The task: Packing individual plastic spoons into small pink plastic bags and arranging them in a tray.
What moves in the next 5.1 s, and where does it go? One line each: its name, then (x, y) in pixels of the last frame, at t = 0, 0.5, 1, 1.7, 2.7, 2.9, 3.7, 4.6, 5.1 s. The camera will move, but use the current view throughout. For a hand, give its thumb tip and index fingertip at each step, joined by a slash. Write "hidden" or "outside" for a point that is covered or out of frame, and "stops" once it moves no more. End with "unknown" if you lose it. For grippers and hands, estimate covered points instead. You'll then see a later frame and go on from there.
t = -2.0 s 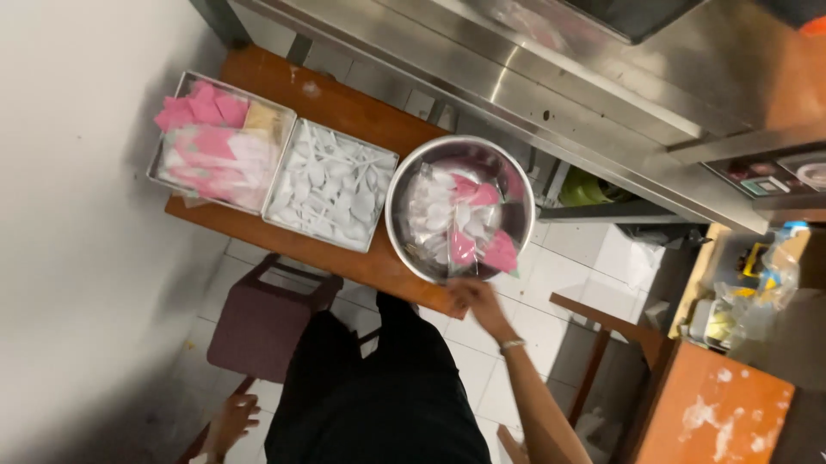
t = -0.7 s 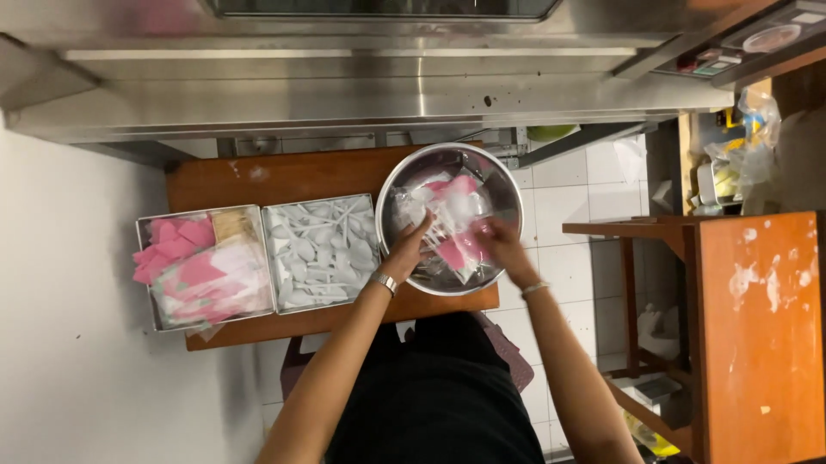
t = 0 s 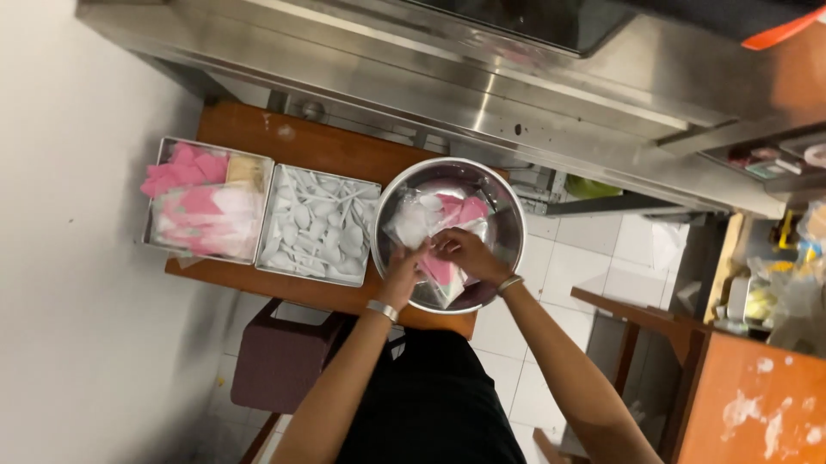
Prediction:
small pink and clear plastic bag: hidden hidden hidden hidden hidden hidden (167, 214) (155, 236) (156, 254)
white plastic spoon: hidden hidden hidden hidden hidden hidden hidden (312, 249) (329, 229)
left hand: (430, 236)/(421, 235) (416, 287)/(413, 304) (388, 315)/(381, 314) (341, 346)/(336, 346) (263, 336)/(263, 334) (212, 277)/(215, 276) (175, 194)/(161, 209) (160, 255)/(157, 245) (171, 273)/(162, 265)
right hand: (437, 250)/(434, 236) (443, 246)/(429, 217) (451, 264)/(429, 226) (429, 270)/(431, 265) (445, 239)/(444, 235) (453, 242)/(455, 236) (313, 311)/(320, 314) (308, 262)/(307, 258) (323, 235)/(327, 226)

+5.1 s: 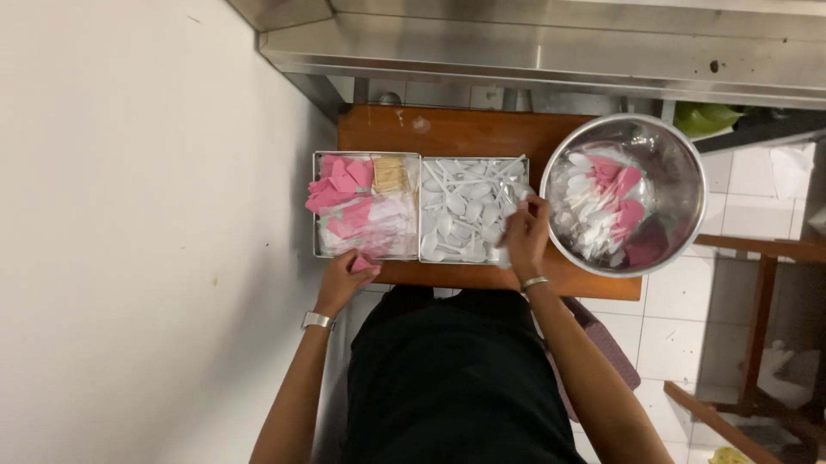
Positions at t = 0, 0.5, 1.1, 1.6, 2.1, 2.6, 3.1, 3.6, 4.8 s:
small pink and clear plastic bag: (365, 258) (396, 249) (408, 268) (396, 244) (403, 240) (350, 260) (352, 271) (340, 251) (406, 247)
white plastic spoon: (520, 206) (474, 240) (457, 240) (458, 205) (424, 221) (352, 247) (351, 258) (342, 238) (420, 249)
left hand: (385, 273)/(370, 268) (414, 265)/(407, 253) (423, 291)/(430, 267) (404, 271)/(413, 242) (413, 243)/(418, 225) (362, 257)/(359, 246) (355, 262)/(353, 255) (343, 250)/(342, 247) (411, 263)/(420, 242)
right hand: (516, 212)/(518, 203) (476, 248)/(466, 240) (461, 250)/(458, 236) (441, 209)/(456, 179) (434, 196)/(432, 198) (422, 183)/(419, 182) (408, 192)/(412, 186) (417, 185)/(419, 181) (459, 240)/(466, 243)

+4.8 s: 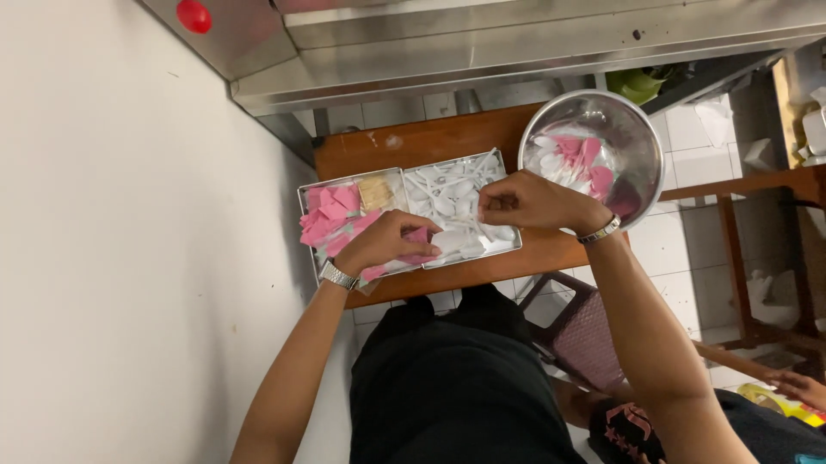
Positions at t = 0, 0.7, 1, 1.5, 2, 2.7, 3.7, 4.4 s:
small pink and clear plastic bag: (429, 242) (437, 221) (437, 213) (462, 201) (594, 178) (590, 184) hidden hidden
white plastic spoon: (443, 241) (448, 211) (445, 202) (466, 198) (603, 174) (580, 192) hidden hidden
small pink and clear plastic bag: hidden hidden hidden hidden hidden hidden (369, 241) (421, 300)
left hand: (438, 256)/(440, 236) (452, 228)/(456, 204) (457, 216)/(461, 190) (464, 218)/(454, 211) (440, 258)/(430, 242) (410, 326)/(403, 322) (373, 245)/(372, 245) (377, 256)/(367, 248)
right hand: (481, 220)/(488, 222) (459, 189)/(459, 181) (458, 198)/(460, 173) (476, 199)/(486, 169) (603, 179)/(609, 177) (569, 197)/(571, 182) (465, 253)/(467, 252) (452, 253)/(455, 248)

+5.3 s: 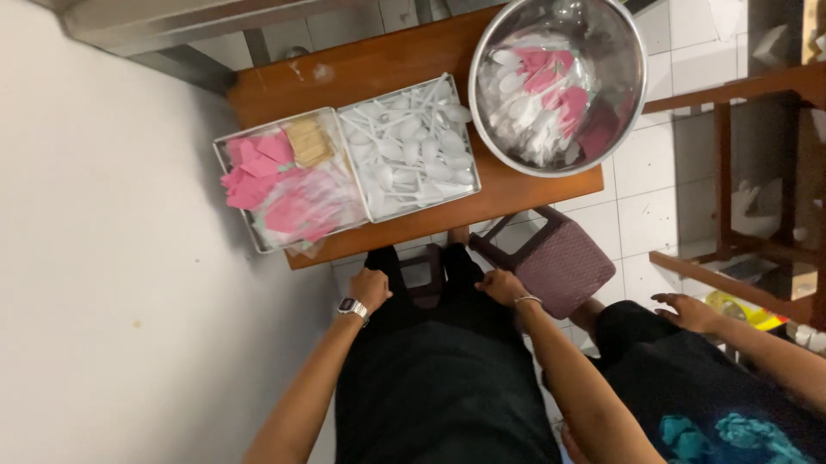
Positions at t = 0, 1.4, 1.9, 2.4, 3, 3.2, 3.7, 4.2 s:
small pink and clear plastic bag: hidden hidden hidden (399, 288) (248, 270) (233, 292) (260, 292) (304, 289)
white plastic spoon: hidden hidden hidden hidden hidden (412, 143) (418, 142) (432, 169)

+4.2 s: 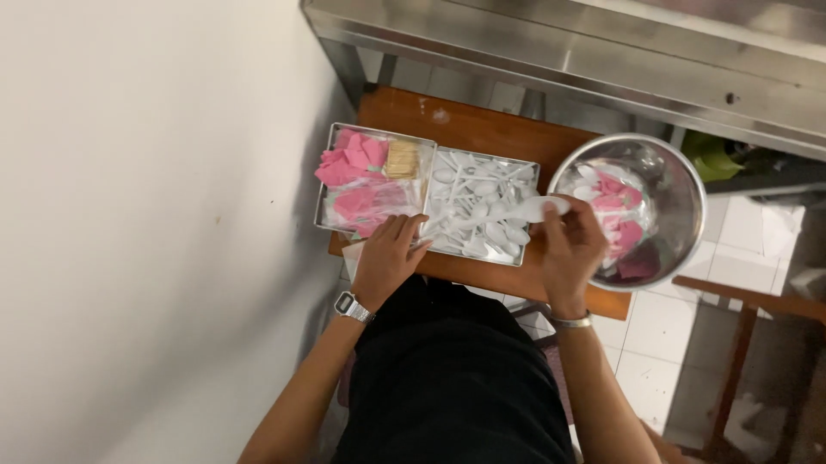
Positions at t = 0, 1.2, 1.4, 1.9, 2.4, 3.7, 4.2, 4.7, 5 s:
small pink and clear plastic bag: (385, 247) (329, 225) (302, 206) (317, 202) (357, 206) (507, 208) (532, 220) (519, 226) (601, 235)
white plastic spoon: (516, 211) (325, 208) (301, 191) (317, 186) (369, 185) (519, 196) (539, 205) (528, 212) (611, 232)
left hand: (429, 241)/(426, 217) (328, 191)/(327, 187) (304, 177)/(306, 169) (320, 172)/(323, 164) (382, 183)/(383, 169) (541, 197)/(546, 179) (549, 205)/(547, 192) (551, 202)/(546, 189) (494, 226)/(483, 207)
right hand: (551, 206)/(552, 200) (416, 173)/(421, 175) (420, 176)/(425, 177) (415, 180)/(425, 181) (436, 178)/(446, 159) (552, 192)/(559, 177) (550, 200)/(572, 179) (531, 219)/(539, 207) (617, 225)/(617, 220)

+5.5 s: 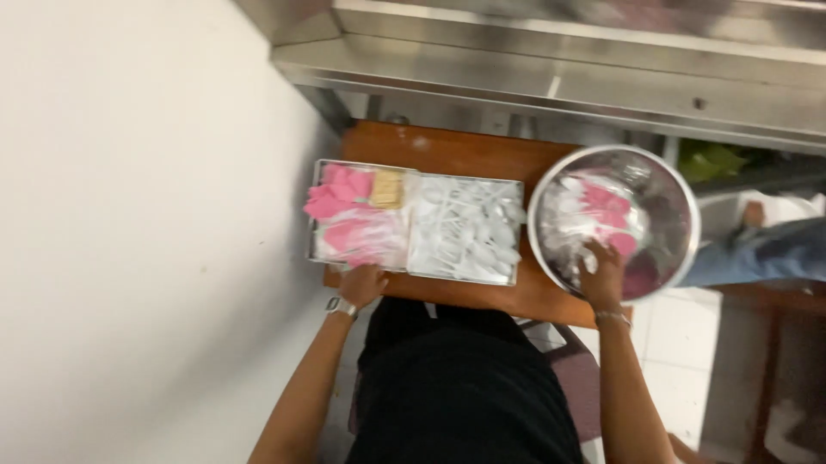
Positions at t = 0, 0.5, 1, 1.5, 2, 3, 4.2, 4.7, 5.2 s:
small pink and clear plastic bag: hidden (365, 241) (345, 230) (385, 252) (411, 252) (426, 264) (417, 279) (346, 306) (302, 298)
white plastic spoon: hidden hidden hidden (468, 241) (524, 233) (485, 210) (436, 256) (350, 290) (307, 286)
left hand: (387, 277)/(380, 272) (371, 245)/(371, 234) (336, 214)/(338, 215) (388, 242)/(384, 235) (419, 244)/(414, 236) (451, 254)/(442, 237) (429, 259)/(425, 250) (352, 289)/(347, 285) (305, 281)/(303, 280)
right hand: (580, 255)/(582, 242) (531, 281)/(533, 275) (463, 259)/(461, 248) (456, 256)/(449, 240) (528, 233)/(528, 237) (503, 199)/(503, 191) (460, 212)/(453, 227) (384, 197)/(375, 195) (381, 189)/(383, 186)

